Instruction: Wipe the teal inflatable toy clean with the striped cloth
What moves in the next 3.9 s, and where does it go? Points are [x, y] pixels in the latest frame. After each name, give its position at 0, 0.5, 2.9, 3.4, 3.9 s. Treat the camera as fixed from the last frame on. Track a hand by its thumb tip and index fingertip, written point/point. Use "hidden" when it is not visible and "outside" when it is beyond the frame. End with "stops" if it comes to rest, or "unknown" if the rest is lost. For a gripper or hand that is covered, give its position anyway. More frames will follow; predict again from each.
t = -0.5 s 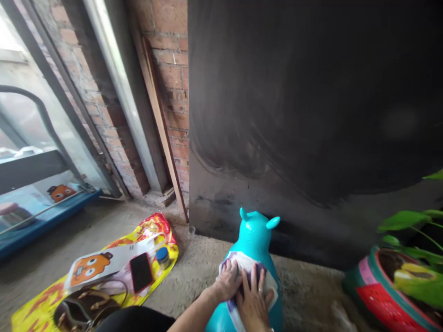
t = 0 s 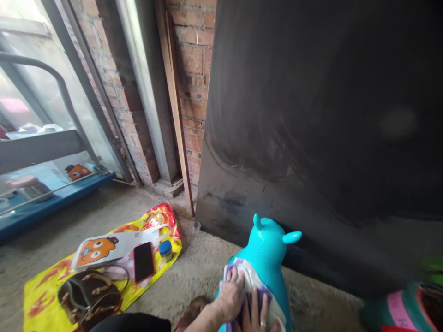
white and purple striped cloth: [247, 302] [240, 305] [217, 326] [237, 319] outside

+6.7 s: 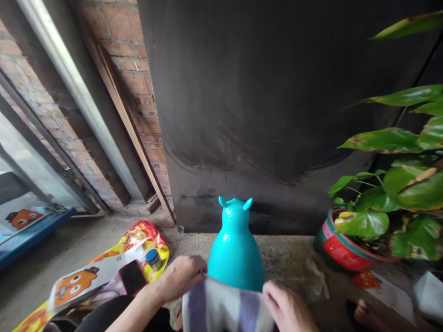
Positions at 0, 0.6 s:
white and purple striped cloth: [227, 308] [233, 274]
left hand: [202, 272]/[208, 274] [225, 277]/[221, 260]
right hand: [267, 280]/[261, 289] [237, 271]/[240, 256]

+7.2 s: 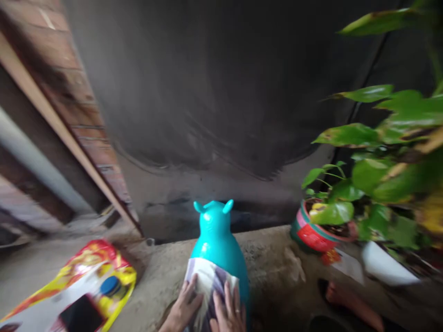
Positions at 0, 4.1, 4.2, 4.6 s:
white and purple striped cloth: [210, 293] [199, 319] [213, 314] [208, 316]
left hand: [199, 295]/[193, 278] [195, 325]/[188, 308] [200, 319]/[189, 304] outside/[189, 313]
right hand: [211, 315]/[213, 293] [222, 302]/[221, 302] [242, 291]/[243, 286] [223, 301]/[226, 286]

